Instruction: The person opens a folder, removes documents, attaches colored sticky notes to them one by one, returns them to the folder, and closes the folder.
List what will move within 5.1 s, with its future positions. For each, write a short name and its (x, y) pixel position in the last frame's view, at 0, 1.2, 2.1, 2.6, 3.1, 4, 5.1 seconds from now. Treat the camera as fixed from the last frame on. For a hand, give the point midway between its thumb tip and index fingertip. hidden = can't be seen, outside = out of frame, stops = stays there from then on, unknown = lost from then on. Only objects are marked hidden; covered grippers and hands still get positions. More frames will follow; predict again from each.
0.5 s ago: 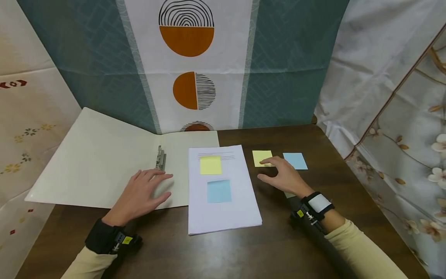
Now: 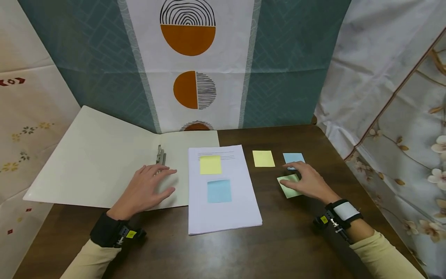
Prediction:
green sticky note pad: (290, 186) (290, 186) (289, 186) (291, 177) (290, 169) (290, 150) (282, 150)
right hand: (280, 175) (283, 190) (284, 188) (286, 178) (286, 170) (291, 150) (285, 150)

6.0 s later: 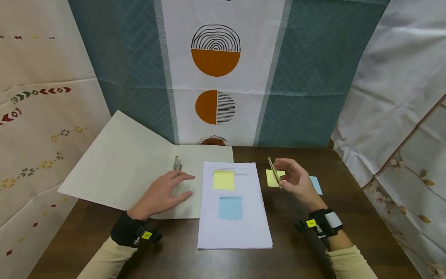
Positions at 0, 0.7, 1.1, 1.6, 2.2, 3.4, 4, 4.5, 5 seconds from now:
green sticky note pad: (275, 174) (251, 173) (238, 177) (233, 180) (225, 183) (218, 176) (218, 173) (219, 174) (220, 176)
left hand: (190, 186) (202, 187) (213, 183) (215, 183) (215, 185) (206, 178) (205, 176) (207, 177) (212, 181)
right hand: (275, 171) (252, 173) (237, 176) (231, 181) (222, 185) (230, 172) (227, 174) stops

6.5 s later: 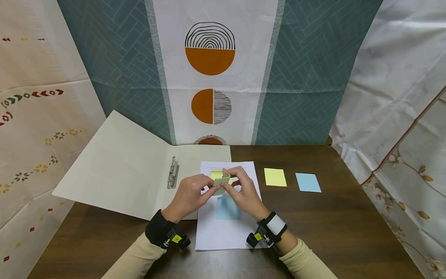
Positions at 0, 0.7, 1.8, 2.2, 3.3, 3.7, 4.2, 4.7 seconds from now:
green sticky note pad: (221, 185) (222, 184) (215, 176) (215, 175) (219, 178) (219, 178) (214, 175) (205, 168)
left hand: (214, 190) (214, 189) (207, 184) (207, 184) (213, 187) (211, 186) (202, 180) (195, 174)
right hand: (220, 179) (224, 177) (226, 174) (224, 175) (225, 179) (225, 179) (230, 176) (236, 171)

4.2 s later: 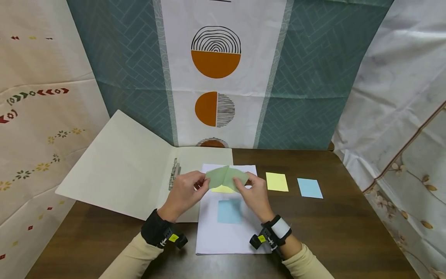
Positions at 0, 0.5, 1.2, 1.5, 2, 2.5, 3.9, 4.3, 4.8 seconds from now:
green sticky note pad: (217, 177) (209, 171) (202, 179) (192, 186) (184, 189) (185, 210) (177, 240) stops
left hand: (204, 183) (198, 176) (190, 183) (180, 190) (172, 194) (175, 212) (172, 229) (182, 212) (198, 189)
right hand: (232, 179) (239, 175) stops

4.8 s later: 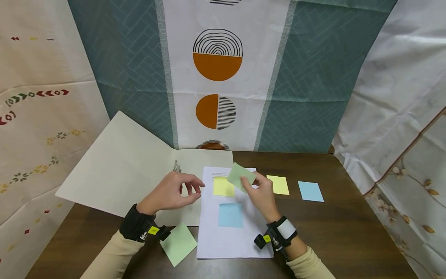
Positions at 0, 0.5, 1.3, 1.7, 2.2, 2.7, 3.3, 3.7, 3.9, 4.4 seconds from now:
single green sticky note: (240, 177) (239, 178) (227, 192) (226, 194) (225, 198) (225, 200) (233, 199) (247, 198) stops
left hand: (199, 192) (201, 184) (219, 187) (216, 187) (216, 191) (216, 191) (222, 188) (235, 189) (236, 189) (237, 185)
right hand: (240, 177) (239, 180) (227, 192) (225, 197) (237, 179) (234, 191) (242, 190) (254, 189) stops

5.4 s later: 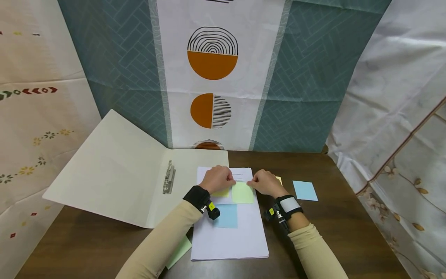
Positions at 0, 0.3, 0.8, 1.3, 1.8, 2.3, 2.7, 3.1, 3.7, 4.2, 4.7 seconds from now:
left hand: (231, 185) (231, 185) (231, 186) (230, 187) (230, 187) (230, 187) (232, 188) (237, 195) (226, 186) (193, 178) (194, 189)
right hand: (250, 187) (249, 188) (248, 186) (241, 185) (246, 187) (241, 190) (243, 192) stops

